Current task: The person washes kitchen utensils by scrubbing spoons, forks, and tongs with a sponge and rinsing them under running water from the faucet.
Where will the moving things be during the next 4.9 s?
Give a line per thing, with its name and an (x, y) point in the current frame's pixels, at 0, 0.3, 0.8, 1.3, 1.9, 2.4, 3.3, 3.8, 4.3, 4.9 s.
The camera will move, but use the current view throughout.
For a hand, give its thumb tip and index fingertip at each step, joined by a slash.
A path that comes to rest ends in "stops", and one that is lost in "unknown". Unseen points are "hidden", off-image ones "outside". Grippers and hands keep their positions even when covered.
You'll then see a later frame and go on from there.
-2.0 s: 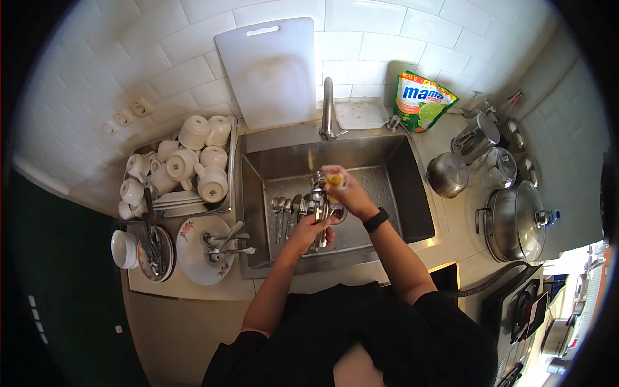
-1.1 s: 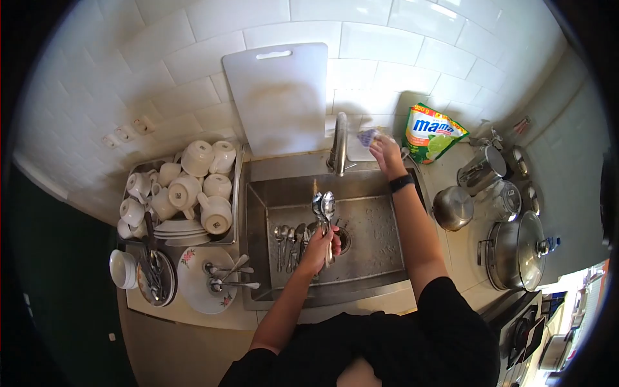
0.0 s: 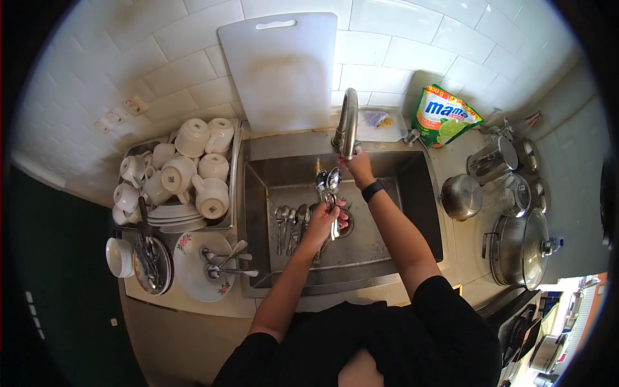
bunch of steel spoons: (329, 193) (331, 191) (330, 190) (328, 194) (315, 204) (317, 203) (328, 203) (332, 199) (330, 195) (332, 194)
left hand: (338, 207)/(342, 205) (339, 205)/(343, 203) (339, 206)/(343, 203) (337, 209)/(342, 205) (326, 214)/(328, 209) (328, 216)/(330, 210) (340, 214)/(342, 208) (341, 210)/(346, 208) (335, 207)/(345, 211) (332, 206)/(338, 203)
right hand: (343, 148)/(342, 149) (342, 150)/(343, 150) (341, 149)/(344, 144) (344, 151)/(346, 148) (329, 170)/(316, 168) (328, 163)/(314, 160) (316, 180)/(316, 184) (342, 188)/(344, 187) (333, 175)/(331, 176) (331, 179)/(332, 171)

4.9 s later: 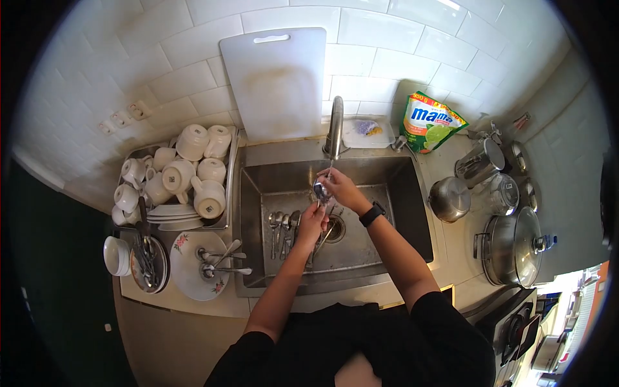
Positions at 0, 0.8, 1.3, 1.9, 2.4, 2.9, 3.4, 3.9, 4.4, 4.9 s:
right hand: (321, 182)/(322, 174) (335, 153)/(335, 151) (338, 154)/(339, 153) (323, 162)/(312, 160) (323, 185)/(324, 184) (331, 190)/(333, 189) (326, 185)/(327, 186) (329, 177)/(327, 180) (334, 187)/(326, 178) (331, 190)/(328, 176)

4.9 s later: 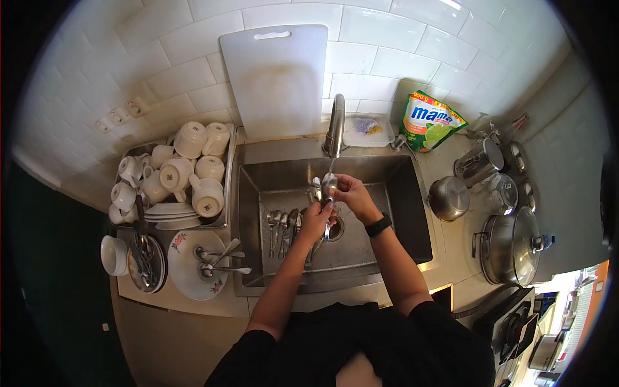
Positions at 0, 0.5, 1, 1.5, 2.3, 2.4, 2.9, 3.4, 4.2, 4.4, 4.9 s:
bunch of steel spoons: (326, 194) (327, 195) (321, 199) (320, 190) (323, 196) (320, 196) (325, 198) (319, 197) (314, 202) (315, 200) (330, 197)
left hand: (330, 204)/(331, 205) (334, 201)/(337, 203) (330, 205)/(335, 205) (323, 206)/(320, 190) (323, 204)/(327, 208) (324, 206)/(328, 209) (328, 206)/(335, 209) (318, 203)/(328, 206) (319, 206)/(325, 212) (315, 206)/(324, 209) (332, 202)/(336, 205)
right hand: (331, 189)/(328, 175) (331, 184)/(330, 171) (321, 180)/(320, 180) (324, 183)/(326, 170) (328, 185)/(325, 180) (329, 186)/(323, 177) (322, 185)/(322, 185) (326, 186)/(314, 176) (315, 189)/(308, 186) (319, 178)/(315, 176) (342, 183)/(338, 179)

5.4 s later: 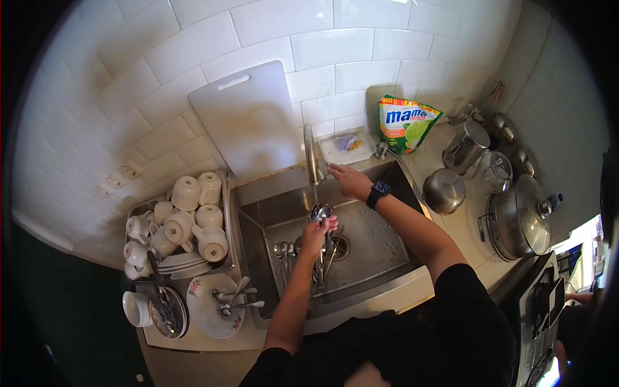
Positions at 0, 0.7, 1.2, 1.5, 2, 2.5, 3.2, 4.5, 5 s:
bunch of steel spoons: (321, 215) (318, 247) (337, 248) (343, 245) (310, 251) (223, 293) (225, 299) (233, 296) (233, 296)
left hand: (327, 219)/(334, 217) (324, 248)/(329, 247) (328, 269)/(308, 258) (327, 288)/(315, 276) (296, 318)/(292, 307) (226, 336)/(226, 329) (223, 310)/(207, 293) (291, 258)/(287, 260) (288, 256)/(286, 256)
right hand: (342, 185)/(331, 170) (334, 260)/(336, 264) (357, 255)/(360, 252) (361, 248)/(365, 247) (328, 263)/(329, 268) (241, 299)/(239, 291) (237, 302)/(231, 294) (350, 272)/(347, 267) (335, 260)/(332, 255)

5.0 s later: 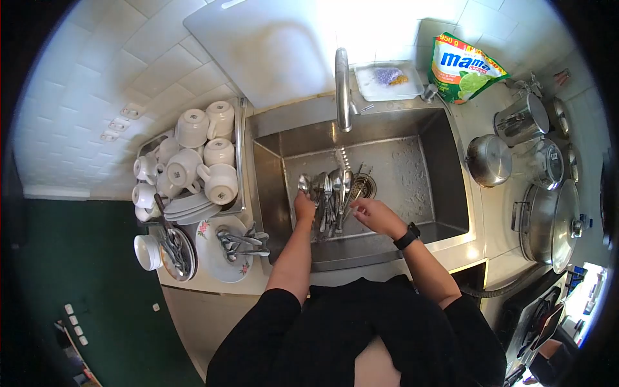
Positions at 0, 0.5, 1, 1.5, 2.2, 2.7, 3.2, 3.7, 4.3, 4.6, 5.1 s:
small bunch of steel spoons: (307, 189) (343, 171) (355, 174) (339, 163) (339, 164) (342, 165) (344, 165) (349, 160) (350, 163) (343, 174) (346, 170)
left hand: (307, 194)/(305, 193) (337, 179)/(336, 174) (352, 184)/(355, 185) (346, 181)/(354, 174) (350, 184)/(349, 171) (350, 184)/(351, 176) (345, 181)/(355, 180) (346, 175)/(356, 171) (349, 182)/(355, 181) (350, 191)/(358, 187) (350, 183)/(357, 184)
right hand: (358, 214)/(355, 206) (353, 174)/(355, 162) (358, 158)/(353, 154) (359, 107)/(359, 109) (350, 112)/(363, 108) (360, 117)/(373, 111) (349, 113)/(360, 109) (370, 149)/(356, 147) (347, 154)/(348, 152) (351, 162)/(344, 161) (341, 151)/(340, 146)

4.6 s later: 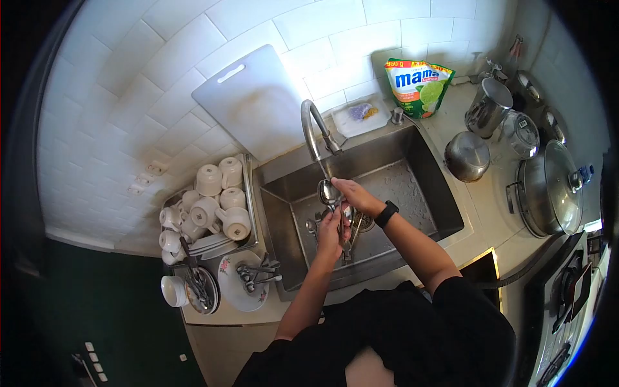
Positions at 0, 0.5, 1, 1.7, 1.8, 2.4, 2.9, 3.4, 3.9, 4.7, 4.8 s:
yellow and purple sponge: (363, 112) (363, 112) (363, 112) (363, 112) (356, 110) (350, 118) (335, 112) (346, 112) (332, 157) (332, 201) (338, 195)
small bunch of steel spoons: (332, 199) (334, 196) (333, 203) (336, 202) (332, 205) (323, 215) (321, 213) (323, 213) (308, 212) (339, 222) (338, 219)
left hand: (338, 211)/(345, 207) (336, 204)/(343, 204) (338, 207)/(345, 206) (338, 210)/(345, 208) (335, 216)/(341, 214) (328, 220)/(336, 216) (325, 221)/(332, 217) (329, 224)/(335, 220) (313, 220)/(322, 216) (340, 226)/(348, 229) (340, 227)/(348, 227)
right hand: (333, 187)/(329, 188) (326, 180)/(325, 177) (323, 187)/(323, 178) (354, 110)/(356, 113) (359, 106)/(365, 107) (349, 124)/(349, 114) (345, 125)/(344, 121) (351, 109)/(348, 111) (340, 151)/(335, 146) (333, 201)/(332, 195) (336, 198)/(337, 192)

